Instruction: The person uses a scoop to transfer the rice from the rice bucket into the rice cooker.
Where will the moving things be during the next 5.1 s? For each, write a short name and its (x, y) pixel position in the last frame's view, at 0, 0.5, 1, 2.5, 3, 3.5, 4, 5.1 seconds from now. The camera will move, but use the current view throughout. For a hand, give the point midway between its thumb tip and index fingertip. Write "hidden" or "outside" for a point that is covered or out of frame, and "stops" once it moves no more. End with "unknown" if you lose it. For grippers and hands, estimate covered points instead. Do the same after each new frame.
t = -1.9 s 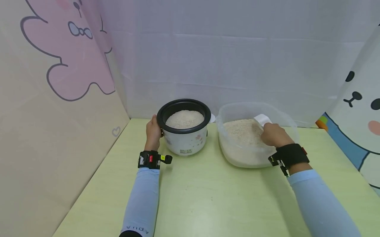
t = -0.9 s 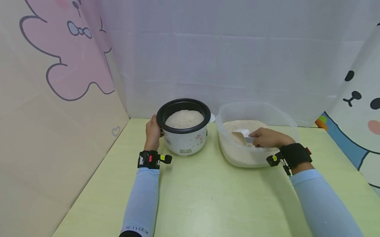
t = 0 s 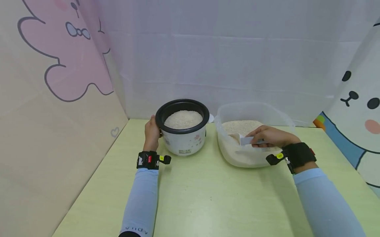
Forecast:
white plastic rice scoop: (240, 140) (240, 134) (242, 128) (224, 101) (212, 103) (208, 102) (202, 105) (197, 106)
right hand: (247, 140) (249, 135) (252, 129) (234, 106) (218, 108) (212, 108) (207, 113) (203, 112)

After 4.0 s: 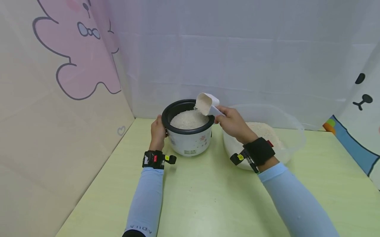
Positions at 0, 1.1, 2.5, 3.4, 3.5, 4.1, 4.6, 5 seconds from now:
white plastic rice scoop: (208, 105) (204, 107) (202, 102) (202, 105) (201, 104) (206, 102) (228, 102) (229, 115)
right hand: (213, 113) (209, 113) (210, 115) (211, 119) (211, 118) (214, 117) (228, 115) (229, 130)

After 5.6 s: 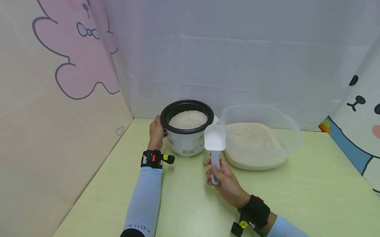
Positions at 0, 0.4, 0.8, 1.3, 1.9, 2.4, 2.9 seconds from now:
white plastic rice scoop: (215, 146) (212, 161) (213, 159) (215, 153) stops
right hand: (211, 160) (205, 172) (207, 168) (211, 165) (212, 165) (213, 165) (215, 167)

